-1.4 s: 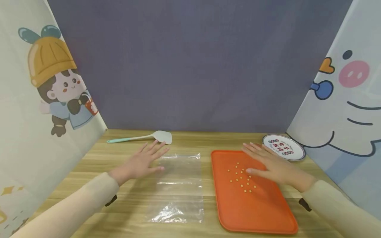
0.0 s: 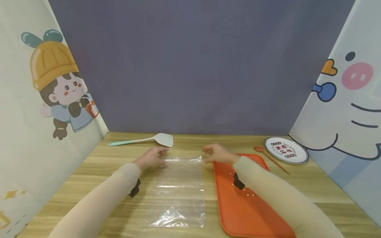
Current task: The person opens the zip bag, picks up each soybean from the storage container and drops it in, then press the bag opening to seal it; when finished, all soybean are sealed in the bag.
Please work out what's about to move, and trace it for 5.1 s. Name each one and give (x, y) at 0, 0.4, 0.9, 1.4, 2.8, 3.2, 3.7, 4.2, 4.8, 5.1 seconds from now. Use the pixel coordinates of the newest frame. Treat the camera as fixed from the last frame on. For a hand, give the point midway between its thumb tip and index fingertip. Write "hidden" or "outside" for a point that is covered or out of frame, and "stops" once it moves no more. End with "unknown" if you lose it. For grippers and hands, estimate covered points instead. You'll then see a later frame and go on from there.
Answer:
clear plastic zip bag: (179, 191) (179, 192) (181, 188) (185, 175) (185, 180) (185, 181) (184, 181) stops
left hand: (169, 157) (167, 159) (166, 155) (168, 145) (185, 155) (186, 156) stops
right hand: (204, 156) (201, 158) (203, 155) (206, 145) (207, 156) (198, 155) (189, 156) stops

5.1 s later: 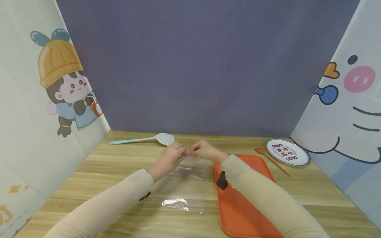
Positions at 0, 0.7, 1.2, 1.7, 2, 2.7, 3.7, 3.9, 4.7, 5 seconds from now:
clear plastic zip bag: (185, 182) (185, 183) (190, 183) (193, 183) (191, 181) (193, 184) (190, 176) (192, 176) (190, 176) (190, 178)
left hand: (188, 157) (189, 157) (193, 167) (196, 174) (196, 176) (193, 167) (183, 157) (182, 158) (182, 160) (183, 162)
right hand: (190, 156) (191, 156) (192, 151) (193, 147) (195, 145) (201, 157) (205, 157) (207, 156) (223, 150) (237, 157)

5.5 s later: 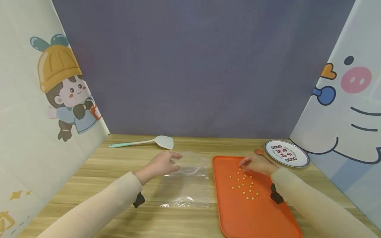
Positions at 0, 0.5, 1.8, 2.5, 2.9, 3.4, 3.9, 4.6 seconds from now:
small yellow soybean: (240, 169) (240, 168) (198, 154) hidden hidden hidden hidden hidden
left hand: (182, 164) (182, 165) (183, 165) (183, 167) (184, 169) stops
right hand: (243, 170) (242, 169) (199, 155) (204, 155) (218, 159) (237, 169) (240, 175) (240, 171)

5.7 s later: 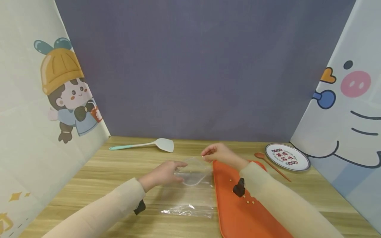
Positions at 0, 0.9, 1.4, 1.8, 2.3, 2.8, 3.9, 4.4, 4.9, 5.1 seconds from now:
small yellow soybean: (251, 180) (251, 180) (251, 180) (251, 180) (251, 180) (251, 180) (248, 167) (226, 159) (205, 159) (201, 160)
right hand: (204, 158) (202, 159) (220, 159) (237, 162) (252, 173) unknown

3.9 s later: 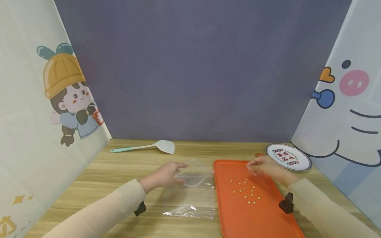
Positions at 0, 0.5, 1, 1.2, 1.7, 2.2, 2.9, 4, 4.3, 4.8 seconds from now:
small yellow soybean: (248, 167) (227, 159) (205, 160) (202, 161) hidden hidden hidden hidden hidden hidden
small yellow soybean: (232, 180) (232, 180) (232, 180) (232, 180) (232, 180) (232, 180) (232, 180) (230, 169) (221, 163) (201, 162)
right hand: (249, 169) (228, 160) (206, 161) (202, 162) (212, 161) (229, 168) (233, 182) (231, 170) (222, 165) (202, 163)

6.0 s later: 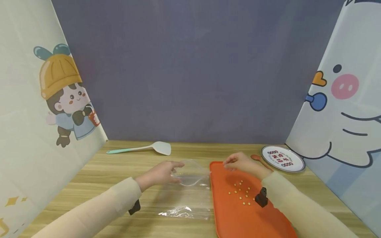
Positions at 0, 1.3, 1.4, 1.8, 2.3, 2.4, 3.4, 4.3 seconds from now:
small yellow soybean: (241, 181) (241, 181) (242, 180) (239, 168) (222, 161) (215, 160) (196, 163) hidden
right hand: (225, 167) (244, 183) (245, 181) (241, 170) (223, 162) (216, 162) (198, 164) (235, 173)

